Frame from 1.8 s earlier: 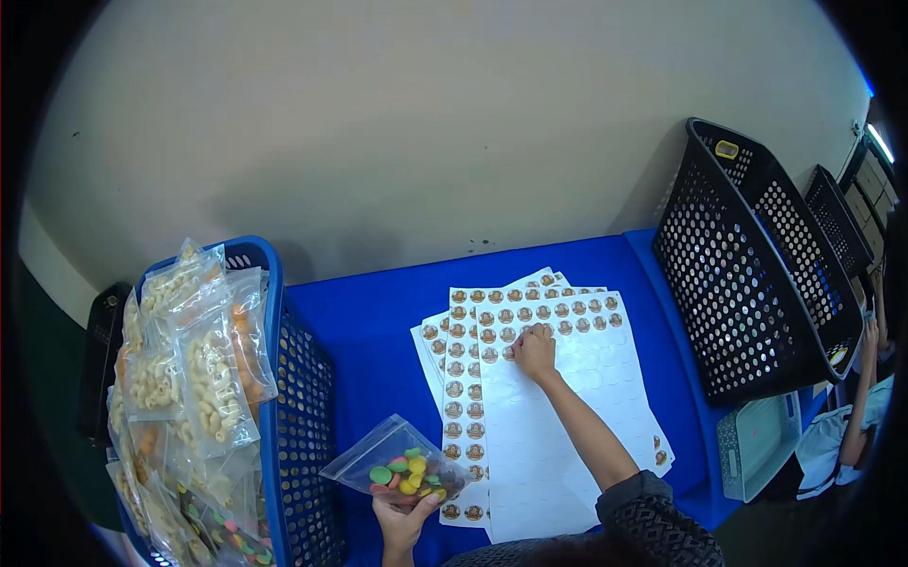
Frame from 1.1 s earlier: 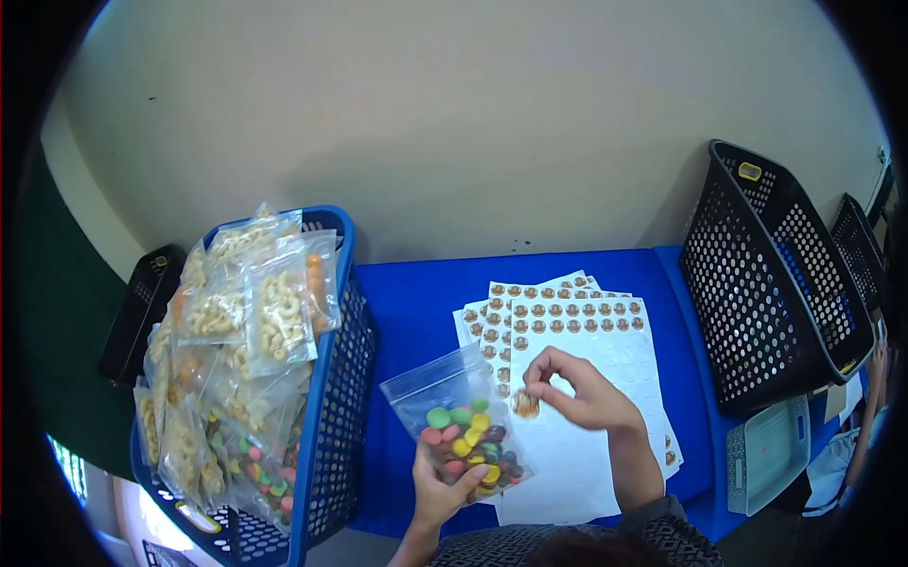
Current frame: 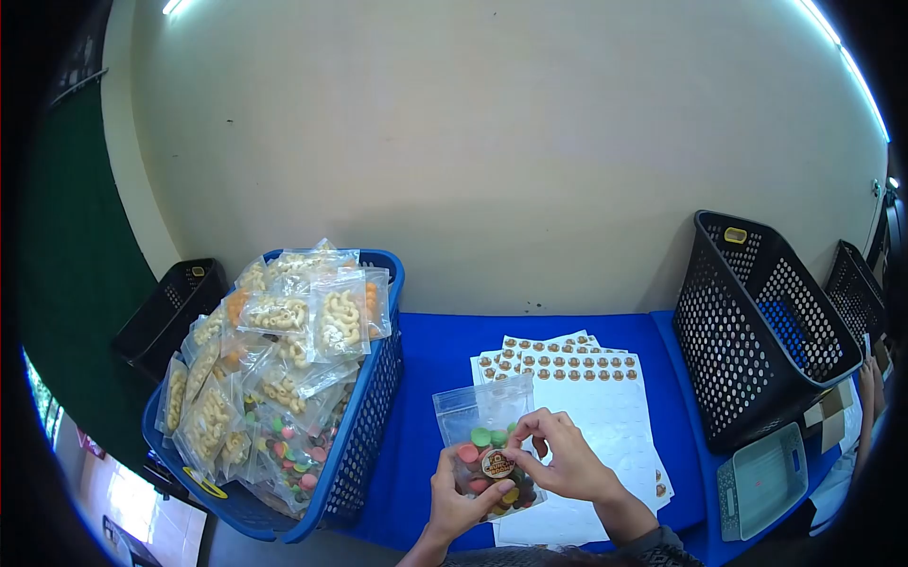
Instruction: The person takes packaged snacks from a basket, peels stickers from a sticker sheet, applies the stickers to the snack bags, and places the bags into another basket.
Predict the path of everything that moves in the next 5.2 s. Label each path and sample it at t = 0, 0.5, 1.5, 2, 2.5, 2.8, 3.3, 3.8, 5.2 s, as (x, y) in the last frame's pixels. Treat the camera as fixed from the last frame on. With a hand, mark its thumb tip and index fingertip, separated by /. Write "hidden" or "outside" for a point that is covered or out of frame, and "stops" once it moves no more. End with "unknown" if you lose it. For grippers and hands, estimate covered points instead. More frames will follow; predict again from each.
zip bag of colorful candies: (490, 449) (488, 446) (509, 469) (566, 513) outside outside hidden hidden (777, 490)
round brown logo sticker: (498, 464) (495, 457) (508, 483) hidden hidden hidden hidden hidden hidden
left hand: (507, 481)/(474, 450) (489, 465)/(471, 448) (509, 488)/(513, 486) (543, 496)/(542, 493) outside outside unknown
right hand: (509, 459)/(518, 438) (514, 456)/(536, 432) (515, 480)/(521, 482) (560, 539)/(562, 506) outside/(676, 565) outside unknown

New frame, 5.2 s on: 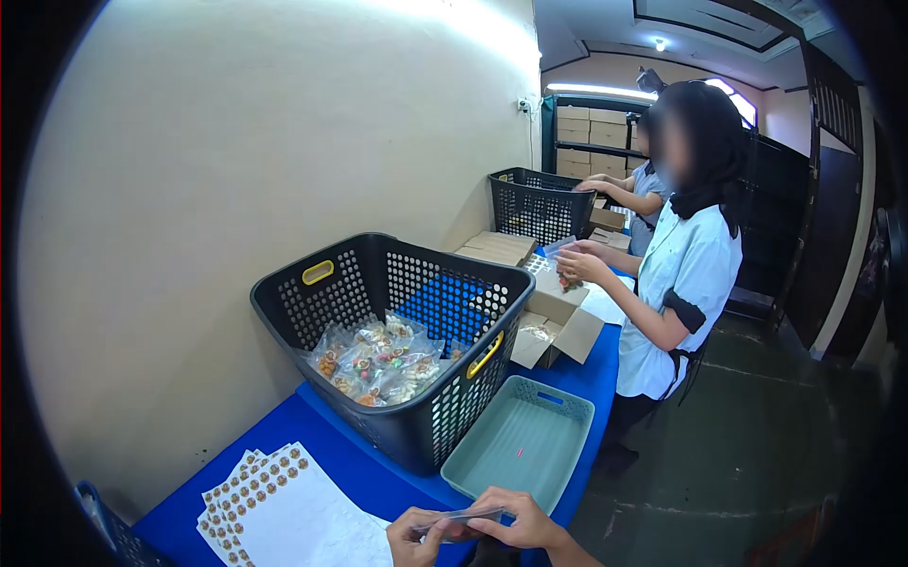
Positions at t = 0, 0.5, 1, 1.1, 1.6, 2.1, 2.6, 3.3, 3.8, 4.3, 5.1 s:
zip bag of colorful candies: (463, 526) (510, 469) (531, 435) (532, 435) (491, 449) (517, 459) (514, 457) (412, 304) hidden hidden hidden
round brown logo sticker: hidden hidden hidden (545, 447) (504, 457) (525, 466) (522, 469) (408, 299) hidden hidden hidden
left hand: (446, 524)/(443, 528) (485, 462)/(467, 451) (539, 440)/(516, 428) (544, 440)/(523, 430) (499, 453)/(480, 453) (504, 456)/(503, 459) (527, 472)/(503, 470) outside unknown
right hand: (476, 518)/(470, 513) (524, 485)/(518, 468) (554, 423)/(555, 401) (550, 447)/(540, 430) (515, 452)/(499, 451) (503, 441)/(506, 441) (529, 457)/(516, 450) (426, 316)/(424, 319) (318, 443)/(323, 411) unknown

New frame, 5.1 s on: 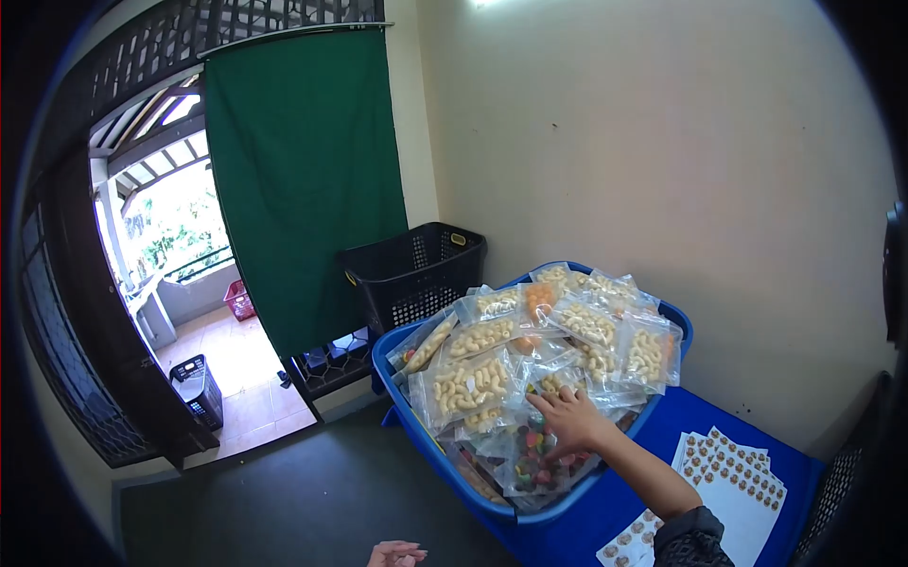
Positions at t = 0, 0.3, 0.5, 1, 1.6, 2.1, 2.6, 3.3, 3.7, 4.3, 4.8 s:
zip bag of colorful candies: (541, 456) (541, 456) (530, 457) (604, 534) outside outside (679, 488) (687, 477) (691, 478) (727, 494) (725, 533)
round brown logo sticker: (710, 474) (710, 474) (710, 474) (710, 474) (710, 474) (710, 474) (710, 474) (707, 477) (711, 475) (764, 488) (735, 539)
left hand: (409, 558)/(410, 548) (442, 532)/(443, 531) (484, 547)/(469, 544) (468, 554)/(477, 547) outside outside (687, 498)/(683, 479) (703, 480)/(683, 449) (706, 485)/(689, 450) (737, 519)/(731, 465) (725, 563)/(742, 500)
right hand: (547, 459)/(535, 398) (546, 457)/(531, 392) (540, 453)/(525, 415) (610, 545)/(626, 543) outside outside (737, 490)/(746, 479) (714, 473)/(715, 473) (720, 472)/(721, 472) (774, 479)/(786, 467) (743, 536)/(767, 523)

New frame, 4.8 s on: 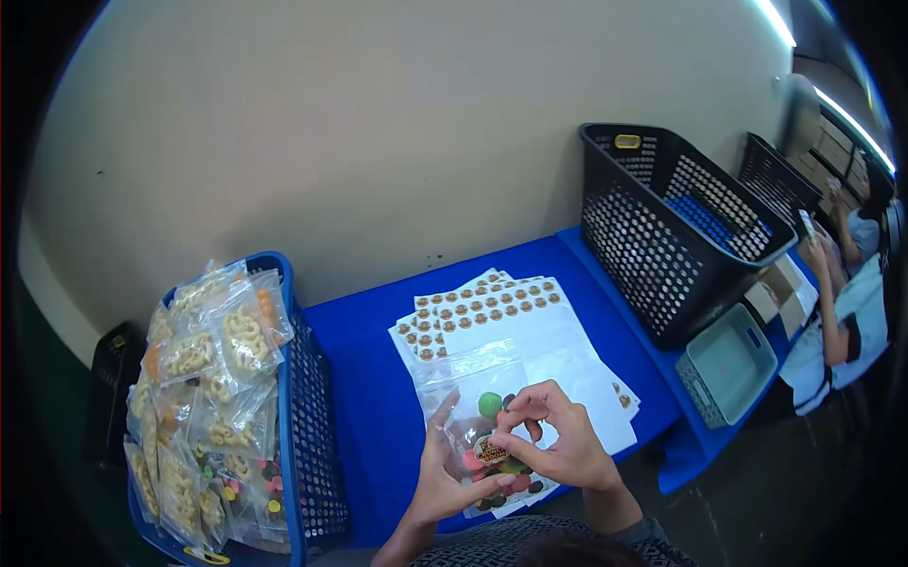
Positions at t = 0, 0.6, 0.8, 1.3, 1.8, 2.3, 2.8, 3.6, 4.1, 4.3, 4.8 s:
zip bag of colorful candies: (482, 432) (551, 497) (561, 523) (669, 538) (750, 530) (778, 455) (765, 372) (747, 341) (749, 354) (755, 351) (771, 371)
round brown logo sticker: (491, 449) (551, 528) (562, 549) outside (735, 550) (767, 474) (759, 390) (747, 368) (756, 376) (760, 379) (770, 387)
left hand: (511, 475)/(456, 397) (552, 543)/(548, 474) (560, 561)/(562, 500) outside/(657, 531) (737, 559)/(747, 524) (767, 470)/(752, 476) (765, 386)/(755, 395) (744, 369)/(738, 364) (761, 350)/(757, 357) (755, 354)/(750, 359) (765, 362)/(764, 358)
right hand: (496, 444)/(515, 409) (562, 524)/(601, 507) (571, 549)/(609, 533) outside/(695, 553) (743, 550)/(735, 545) (779, 475)/(770, 482) (763, 390)/(757, 390) (754, 373)/(759, 352) (741, 383)/(738, 382) (765, 368)/(761, 360) (782, 357)/(782, 361)

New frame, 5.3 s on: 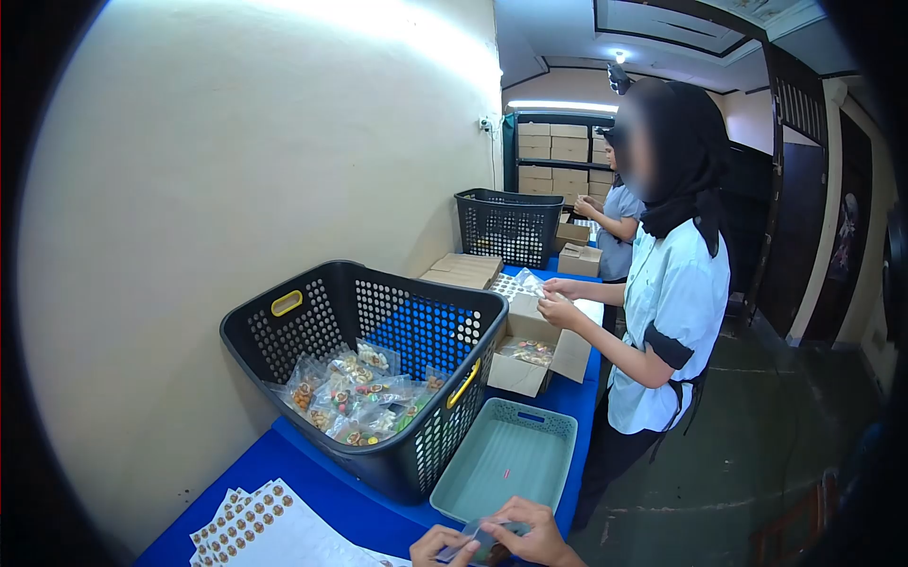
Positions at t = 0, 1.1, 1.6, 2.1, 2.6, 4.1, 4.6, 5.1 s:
zip bag of colorful candies: (468, 541) (450, 557) (457, 524) (478, 559) (463, 547) (447, 497) (470, 536) (506, 472)
round brown logo sticker: hidden (444, 566) (451, 565) (456, 564) (462, 563) (453, 517) (477, 553) (523, 486)
left hand: (471, 543)/(470, 544) (439, 530)/(436, 539) (454, 555)/(440, 520) (461, 554)/(461, 554) (463, 552)/(459, 549) (454, 533)/(443, 530) (432, 522)/(434, 534) (536, 487)/(511, 491)
right hand: (489, 529)/(492, 525) outside/(477, 563) (466, 564)/(458, 549) (484, 545)/(488, 546) (474, 549)/(470, 545) (470, 527)/(465, 518) (499, 547)/(484, 529) (549, 481)/(530, 463)

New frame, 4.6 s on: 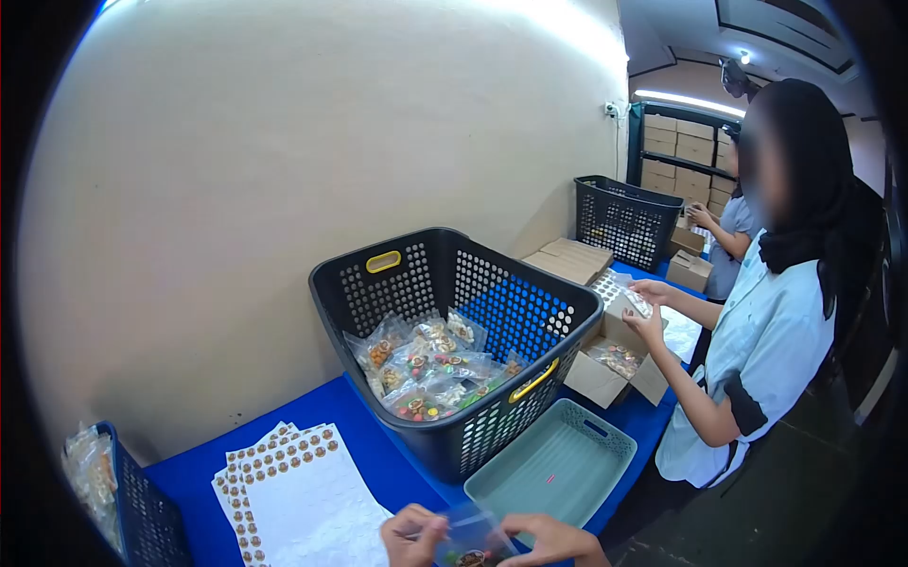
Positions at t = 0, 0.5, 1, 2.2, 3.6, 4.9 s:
zip bag of colorful candies: (472, 541) (535, 493) (578, 535) hidden hidden hidden
round brown logo sticker: (470, 560) (545, 512) (590, 534) hidden hidden hidden
left hand: (442, 518)/(440, 529) (555, 519)/(532, 513) outside unknown
right hand: (495, 561)/(491, 538) (573, 515)/(565, 490) (628, 514)/(616, 506) (362, 558)/(365, 518) unknown

